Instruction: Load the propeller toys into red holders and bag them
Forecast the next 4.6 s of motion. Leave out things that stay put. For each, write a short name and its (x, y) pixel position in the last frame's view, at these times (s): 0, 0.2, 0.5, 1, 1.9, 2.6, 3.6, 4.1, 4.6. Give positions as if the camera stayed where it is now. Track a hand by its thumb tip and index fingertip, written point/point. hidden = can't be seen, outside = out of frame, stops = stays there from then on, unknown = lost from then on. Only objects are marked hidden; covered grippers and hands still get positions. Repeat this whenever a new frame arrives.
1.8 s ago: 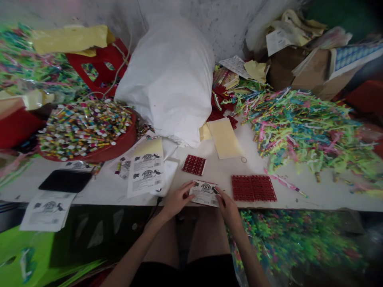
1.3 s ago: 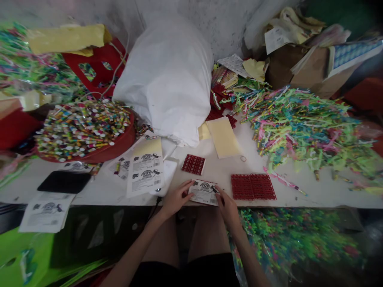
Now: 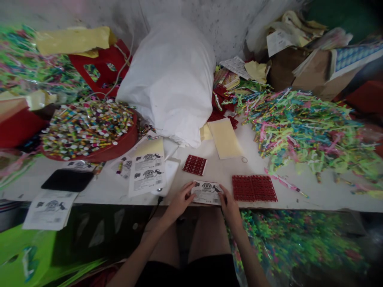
white printed toy label: (206, 193) (207, 193) (206, 193) (206, 193) (206, 192) (204, 192) (199, 200) (194, 214) (197, 210)
left hand: (194, 194)/(197, 183) (194, 193)/(197, 182) (194, 193)/(196, 183) (194, 193)/(196, 183) (195, 194)/(196, 183) (196, 198)/(193, 183) (185, 204)/(189, 199) (183, 221)/(185, 211) (178, 215)/(182, 207)
right hand: (220, 194)/(219, 185) (220, 194)/(218, 185) (220, 193)/(218, 185) (220, 194)/(218, 185) (218, 194)/(216, 186) (209, 200)/(218, 185) (213, 200)/(210, 199) (205, 213)/(205, 218) (209, 209)/(204, 203)

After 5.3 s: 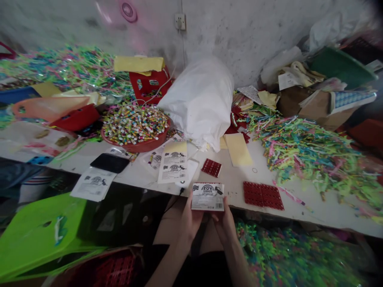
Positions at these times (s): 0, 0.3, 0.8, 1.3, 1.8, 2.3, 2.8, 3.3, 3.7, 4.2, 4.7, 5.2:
white printed toy label: (208, 197) (214, 209) (213, 204) (219, 203) (212, 206) (214, 213) (218, 209) (213, 203) (213, 202) (199, 194) hidden hidden
red plastic holder: hidden (217, 193) hidden hidden hidden (212, 196) (219, 194) (212, 188) (213, 187) (217, 175) (219, 166) (212, 166)
left hand: (192, 189)/(204, 186) (198, 195)/(206, 193) (198, 195)/(206, 191) (200, 194)/(209, 194) (195, 193)/(207, 192) (199, 197)/(206, 199) unknown
right hand: (224, 197)/(215, 193) (220, 203)/(215, 198) (227, 197)/(217, 194) (234, 197)/(223, 194) (225, 197)/(216, 196) (227, 196)/(219, 196) (234, 197)/(229, 199) (227, 203)/(224, 192) (227, 202)/(217, 206) (213, 206)/(207, 208) (215, 174)/(213, 162) (203, 171)/(207, 163)

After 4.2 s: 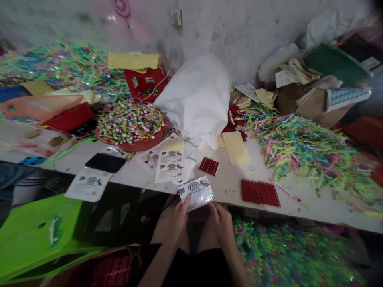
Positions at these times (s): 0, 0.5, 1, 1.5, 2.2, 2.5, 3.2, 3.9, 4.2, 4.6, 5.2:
red plastic holder: (214, 174) (217, 165) (209, 164) stops
red plastic holder: (250, 191) (250, 191) (250, 191) (250, 191) (250, 191) (250, 191) (250, 191) (250, 191) (254, 190) (231, 188) (234, 186)
yellow label backing sheet: (171, 161) (171, 161) (170, 161) (192, 166) (197, 202) (209, 190) (177, 187) (179, 167) stops
white printed toy label: hidden hidden hidden hidden hidden hidden (192, 220) (242, 225) (234, 218) (227, 203) (218, 204)
left hand: (191, 195)/(196, 193) (168, 182)/(165, 177) (160, 162)/(157, 162) (179, 178)/(182, 166) (196, 189)/(195, 195) (198, 189)/(190, 198) (177, 165)/(175, 168) unknown
right hand: (210, 204)/(204, 206) (212, 172)/(210, 160) (201, 170)/(204, 161) (194, 177)/(190, 161) (200, 194)/(197, 192) (202, 198)/(195, 197) (215, 244)/(211, 245) (249, 220)/(245, 209) (259, 197)/(259, 189) (237, 196)/(231, 192) (231, 200)/(232, 200)

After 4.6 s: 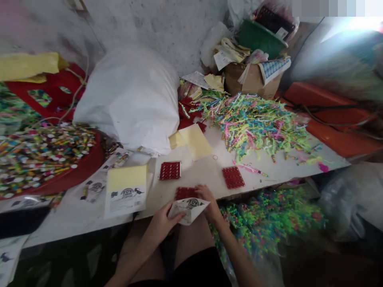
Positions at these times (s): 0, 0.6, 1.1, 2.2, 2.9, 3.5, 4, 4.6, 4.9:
red plastic holder: (186, 193) (161, 205) (161, 205) (161, 205) hidden hidden hidden hidden hidden
white printed toy label: (189, 210) (181, 213) (191, 198) (179, 212) (183, 201) stops
left hand: (183, 211)/(180, 207) (175, 216)/(175, 212) (179, 197)/(182, 196) (164, 202)/(168, 201) (175, 192)/(172, 190) (174, 195)/(173, 190) stops
right hand: (201, 196)/(195, 193) (193, 203)/(197, 202) (200, 195)/(205, 192) (192, 213)/(193, 202) (196, 204)/(193, 196) (195, 206)/(193, 198) (196, 206)/(192, 199) stops

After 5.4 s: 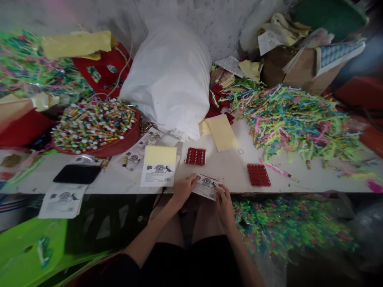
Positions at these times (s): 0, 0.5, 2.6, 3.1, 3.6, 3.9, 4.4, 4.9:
red plastic holder: hidden hidden (196, 205) (200, 207) (185, 205) (185, 214) (190, 222) (187, 227)
right hand: (218, 195)/(213, 188) (218, 194)/(214, 189) (194, 229)/(198, 225) (190, 224)/(200, 222) (210, 218)/(207, 207) (199, 212)/(201, 193) (200, 212)/(200, 205) (193, 214)/(192, 204)

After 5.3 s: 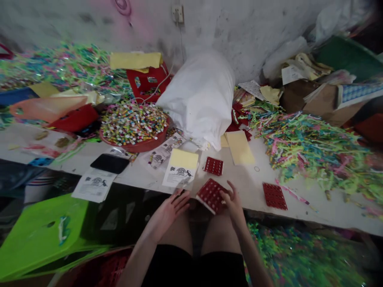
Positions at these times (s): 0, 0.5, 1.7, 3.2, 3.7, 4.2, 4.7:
red plastic holder: (213, 195) (213, 166) stops
yellow label backing sheet: (181, 169) (181, 169) (179, 189) hidden (245, 148) (257, 147) (257, 147)
white printed toy label: hidden hidden hidden hidden hidden (260, 224) (267, 204)
left hand: (175, 197)/(182, 190) (159, 184)/(156, 183) (177, 192)/(182, 198) unknown
right hand: (220, 191)/(225, 183) (215, 166)/(225, 164) (186, 201)/(175, 195) unknown

